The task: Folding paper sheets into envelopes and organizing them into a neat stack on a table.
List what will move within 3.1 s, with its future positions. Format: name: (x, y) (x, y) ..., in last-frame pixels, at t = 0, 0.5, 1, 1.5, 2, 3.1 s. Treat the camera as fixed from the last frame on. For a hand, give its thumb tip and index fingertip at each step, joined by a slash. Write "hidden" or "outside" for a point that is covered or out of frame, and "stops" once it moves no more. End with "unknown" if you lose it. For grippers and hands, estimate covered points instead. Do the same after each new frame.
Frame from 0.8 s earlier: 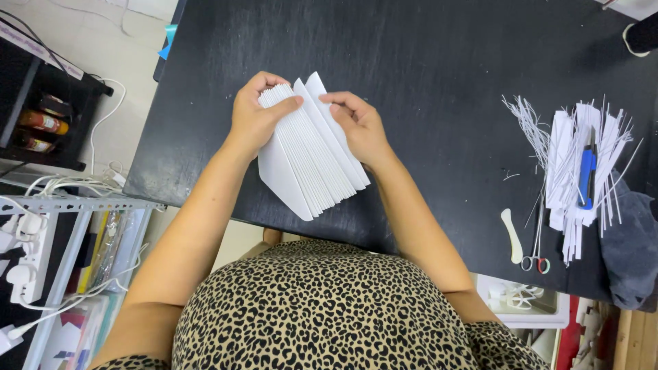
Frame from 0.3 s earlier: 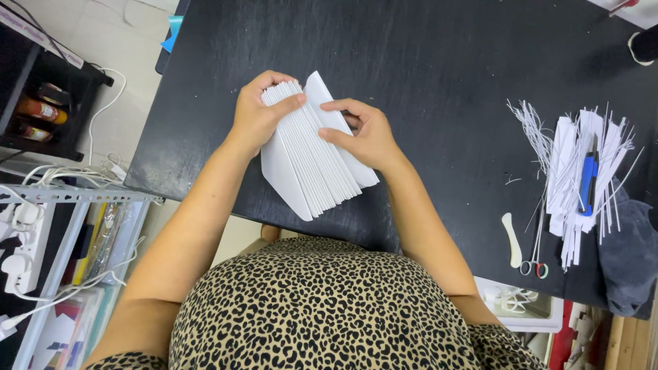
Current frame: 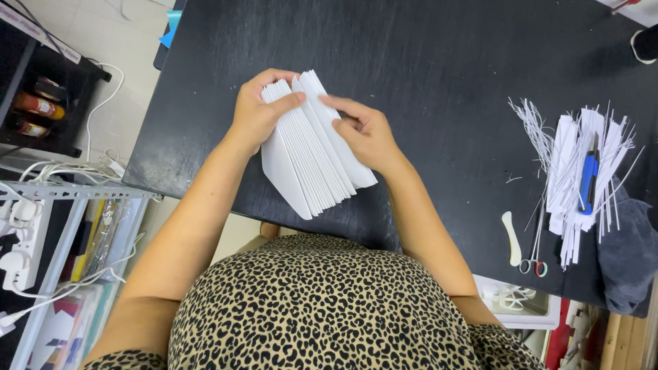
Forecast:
stack of folded white paper envelopes: (314, 145) (312, 146) (309, 147) (307, 148) (304, 147) (299, 148)
right hand: (335, 123)/(326, 103) (316, 139)/(318, 121) (316, 144)/(311, 122) (309, 150)/(308, 126) (305, 155)/(303, 134) (297, 163)/(298, 140)

